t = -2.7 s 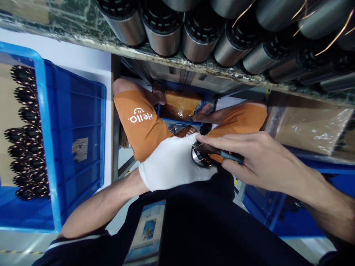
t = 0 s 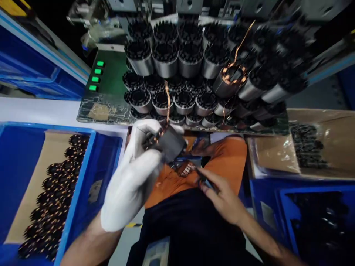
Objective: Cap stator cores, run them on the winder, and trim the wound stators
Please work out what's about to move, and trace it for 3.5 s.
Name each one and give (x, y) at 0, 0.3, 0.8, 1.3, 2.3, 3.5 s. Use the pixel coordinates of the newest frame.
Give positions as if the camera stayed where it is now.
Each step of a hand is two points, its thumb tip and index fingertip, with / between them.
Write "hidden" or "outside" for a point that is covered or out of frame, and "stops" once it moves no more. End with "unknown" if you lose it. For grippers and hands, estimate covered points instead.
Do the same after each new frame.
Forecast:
blue-handled wire cutters: (201, 178) (192, 176) (192, 179) (188, 172) (200, 184) (201, 183)
copper-wound stator: (166, 153) (156, 177) (161, 178) (163, 171) (172, 177) (184, 178)
right hand: (202, 188)/(191, 169) (192, 186)/(178, 162) (189, 187)/(178, 168) (181, 175)/(174, 165) (204, 186)/(182, 170) (205, 183)/(180, 166)

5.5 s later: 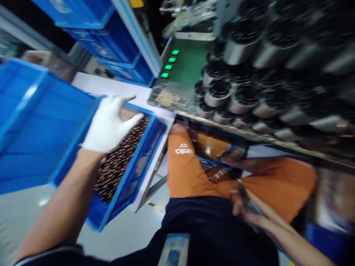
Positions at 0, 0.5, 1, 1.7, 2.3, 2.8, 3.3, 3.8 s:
blue-handled wire cutters: (248, 205) (253, 215) (248, 197) (257, 195) (236, 182) (269, 184) (266, 205) (260, 196)
copper-wound stator: hidden outside (295, 156) (224, 182) (217, 176) (230, 181) (229, 180) (237, 182)
left hand: (143, 116)/(132, 95) outside (298, 164)/(292, 149) (237, 191)/(242, 174) (228, 182)/(228, 167) (240, 208)/(250, 194) (245, 202)/(245, 187) (239, 192)/(237, 181)
right hand: (244, 207)/(232, 196) (259, 237)/(234, 207) (245, 202)/(235, 181) (246, 202)/(240, 173) (228, 172)/(220, 176) (232, 199)/(238, 176) (273, 211)/(245, 179) (261, 200)/(238, 172)

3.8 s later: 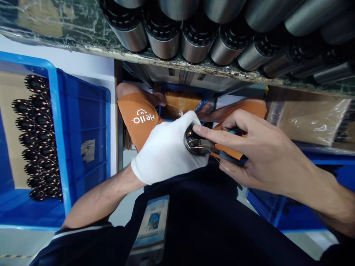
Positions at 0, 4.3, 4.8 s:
pair of steel stator cores: hidden (318, 111) outside
bunch of black plastic end caps: hidden (265, 162) (274, 169)
left hand: (200, 149)/(196, 139) (319, 119)/(323, 111) outside
right hand: (221, 151)/(196, 128) (262, 162)/(262, 155) (270, 167)/(266, 160)

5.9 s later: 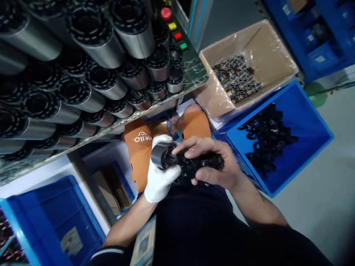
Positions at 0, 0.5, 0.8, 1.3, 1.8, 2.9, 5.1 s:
pair of steel stator cores: (166, 160) (151, 163) (152, 166) (150, 168) (148, 170) (155, 160) (186, 158)
bunch of black plastic end caps: (201, 164) (181, 159) (172, 163) (168, 162) (167, 168) (186, 168) hidden
left hand: (183, 167)/(171, 142) (175, 166)/(159, 147) (128, 148)/(160, 140) unknown
right hand: (194, 183)/(186, 159) (175, 166)/(162, 156) (158, 184)/(160, 154) (157, 179)/(154, 148) (154, 182)/(154, 157) (172, 184)/(172, 152) (251, 143)/(260, 142)

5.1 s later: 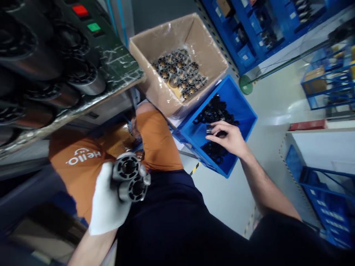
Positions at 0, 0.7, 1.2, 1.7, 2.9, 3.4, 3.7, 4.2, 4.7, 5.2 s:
pair of steel stator cores: (130, 178) (141, 182) (136, 181) hidden (129, 166) (137, 164) (148, 167) (2, 125) outside (29, 122)
bunch of black plastic end caps: (216, 132) (89, 211) (75, 224) (130, 187) (96, 199) hidden hidden hidden hidden hidden
left hand: (116, 156)/(134, 158) (48, 201)/(98, 179) (44, 223)/(87, 183) unknown
right hand: (203, 138)/(211, 134) (81, 236)/(50, 209) (70, 248)/(22, 231) (117, 198)/(97, 187) (97, 216)/(84, 200) outside unknown

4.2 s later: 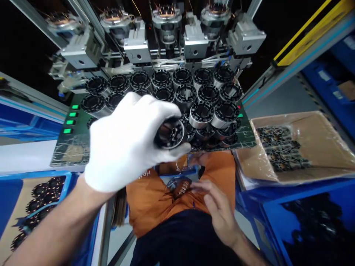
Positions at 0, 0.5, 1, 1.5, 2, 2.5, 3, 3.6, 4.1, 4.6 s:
pair of steel stator cores: (168, 133) (162, 126) (172, 134) (172, 134) hidden hidden hidden hidden hidden hidden
left hand: (188, 148)/(179, 119) (188, 125)/(178, 92) (149, 141)/(141, 128) (114, 155)/(95, 145) (126, 156)/(94, 140) (115, 151)/(110, 144) (112, 152)/(110, 142) (111, 151)/(109, 141) (10, 233)/outside (33, 233)/(23, 243)
right hand: (203, 197)/(193, 186) (193, 198)/(183, 195) (189, 176)/(182, 174) (173, 123)/(167, 108) (124, 151)/(118, 146) (126, 146)/(132, 146) (119, 153)/(116, 146) (120, 213)/(115, 205) (145, 203)/(138, 199) (159, 214)/(147, 211)

